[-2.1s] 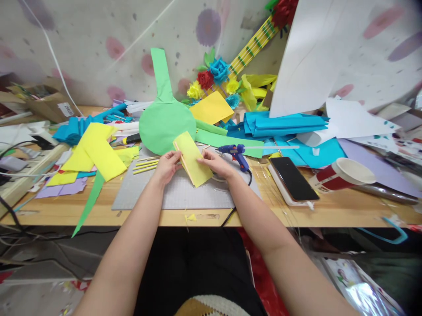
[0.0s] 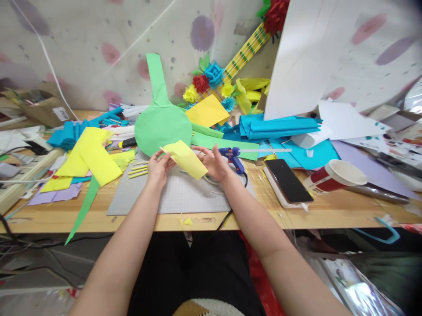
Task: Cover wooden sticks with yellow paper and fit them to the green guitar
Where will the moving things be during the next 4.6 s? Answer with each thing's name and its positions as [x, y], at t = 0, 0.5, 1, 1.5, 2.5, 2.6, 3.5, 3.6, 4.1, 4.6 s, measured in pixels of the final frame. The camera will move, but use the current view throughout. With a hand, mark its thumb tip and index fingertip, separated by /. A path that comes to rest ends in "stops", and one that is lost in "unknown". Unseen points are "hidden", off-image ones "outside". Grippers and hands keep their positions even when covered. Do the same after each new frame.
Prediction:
yellow paper sheet with wooden stick: [185, 159] [180, 150] [180, 153] [184, 156] [183, 152] [183, 154] [176, 149] stops
left hand: [169, 153]/[163, 151] [164, 151]/[162, 151] [165, 150]/[160, 152] [164, 150]/[158, 152] [178, 159]/[178, 155] [179, 159]/[178, 155] [173, 154]/[172, 155] [174, 155]/[171, 154] [173, 154]/[171, 155] [176, 156]/[173, 156]
right hand: [214, 142]/[193, 148] [188, 169]/[183, 153] [188, 168]/[187, 159] [190, 167]/[189, 160] [194, 166]/[191, 161] [194, 166]/[191, 162] [190, 160]/[184, 158] [190, 160]/[183, 159] [190, 160]/[183, 160] [185, 170]/[187, 158]

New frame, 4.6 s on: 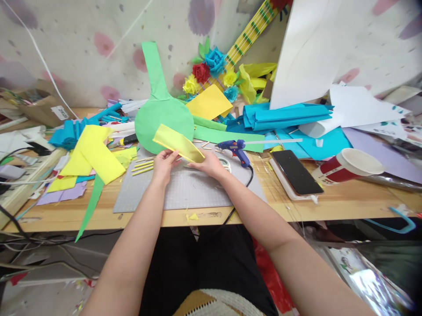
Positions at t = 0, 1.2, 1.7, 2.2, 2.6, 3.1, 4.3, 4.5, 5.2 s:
yellow paper sheet with wooden stick: [179, 145] [182, 148] [181, 148] [180, 150] [180, 154] [180, 154] [181, 151] stops
left hand: [179, 151]/[175, 151] [182, 152]/[177, 153] [180, 152]/[177, 152] [178, 152]/[176, 152] [182, 153]/[178, 153] [170, 148]/[169, 150] stops
right hand: [188, 165]/[189, 153] [191, 160]/[191, 157] [193, 161]/[191, 158] [190, 162]/[188, 160] [192, 162]/[190, 158] [193, 164]/[190, 158] [191, 157]/[190, 152] stops

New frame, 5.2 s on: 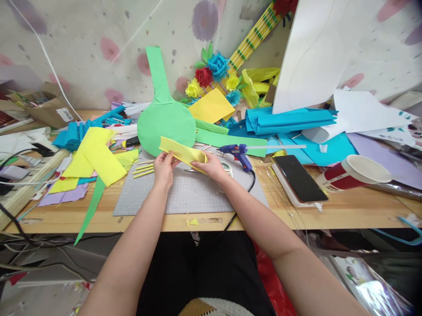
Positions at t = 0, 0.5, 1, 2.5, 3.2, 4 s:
left hand: [174, 150]/[172, 154] [188, 159]/[187, 156] [185, 157]/[183, 155] stops

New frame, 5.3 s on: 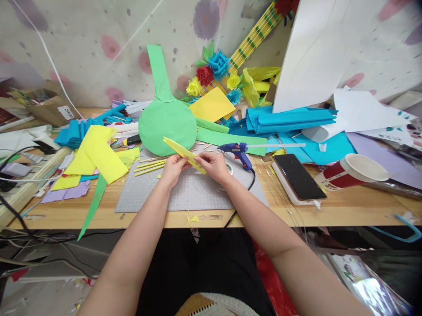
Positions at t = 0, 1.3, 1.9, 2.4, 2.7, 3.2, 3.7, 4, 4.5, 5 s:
yellow paper sheet with wooden stick: [186, 155] [196, 163] [175, 150] [176, 149] [178, 149] [181, 150] [187, 154] [187, 154] [189, 155] [196, 159]
blue hot glue gun: [238, 151] [238, 151] [238, 151] [238, 151] [245, 140] [220, 159] stops
left hand: [191, 157]/[191, 155] [196, 165]/[194, 162] [178, 153]/[175, 154] [179, 153]/[176, 154] [181, 153]/[177, 154] [182, 154]/[180, 154] [189, 157]/[188, 154] [189, 157]/[188, 154] [191, 158]/[190, 156] [194, 160]/[195, 157]
right hand: [195, 158]/[195, 160] [198, 155]/[200, 158] [212, 165]/[214, 169] [234, 158]/[238, 156] [238, 144]/[233, 148] [217, 165]/[221, 169] [217, 170]/[226, 174] [216, 171]/[221, 173] [215, 171]/[221, 173] [216, 168]/[220, 170]

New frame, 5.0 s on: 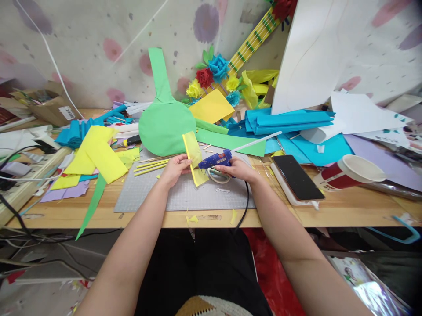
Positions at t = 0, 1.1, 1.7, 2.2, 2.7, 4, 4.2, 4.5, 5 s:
yellow paper sheet with wooden stick: [195, 159] [201, 170] [201, 171] [201, 173] [199, 163] [187, 151] [186, 151] [183, 151] [182, 149]
blue hot glue gun: [219, 160] [224, 153] [228, 149] [231, 146] [239, 142] [239, 150] stops
left hand: [194, 160]/[194, 157] [199, 168]/[201, 167] [199, 171]/[203, 169] [200, 173]/[203, 171] [195, 165]/[197, 162] [187, 154]/[187, 151] [187, 154]/[187, 151] [185, 153]/[185, 149] [183, 152]/[181, 150]
right hand: [215, 168]/[219, 171] [218, 160]/[227, 166] [222, 154]/[226, 161] [223, 151]/[228, 159] [231, 146]/[232, 154] [186, 151]/[188, 151] [188, 150]/[190, 153] [185, 150]/[188, 153] [184, 150]/[186, 153]

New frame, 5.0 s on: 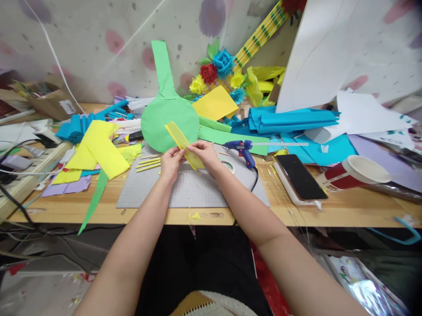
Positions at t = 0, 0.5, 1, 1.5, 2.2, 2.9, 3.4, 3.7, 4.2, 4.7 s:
yellow paper sheet with wooden stick: [185, 146] [178, 141] [183, 148] [187, 157] [189, 154] [181, 147] [177, 147] stops
left hand: [186, 149]/[184, 147] [182, 146]/[180, 147] [182, 148]/[182, 151] [173, 147]/[175, 146] [172, 143]/[175, 145] [187, 152]/[185, 153] [180, 150]/[180, 150] [180, 149]/[179, 151] [179, 148]/[178, 150] [186, 151]/[185, 153]
right hand: [187, 147]/[188, 150] [187, 161]/[188, 154] [189, 163]/[189, 158] [187, 165]/[190, 165] [190, 163]/[190, 161] [191, 156]/[191, 158] [194, 152]/[193, 155] [193, 151]/[193, 155] [195, 156]/[193, 155] [193, 157]/[193, 155]

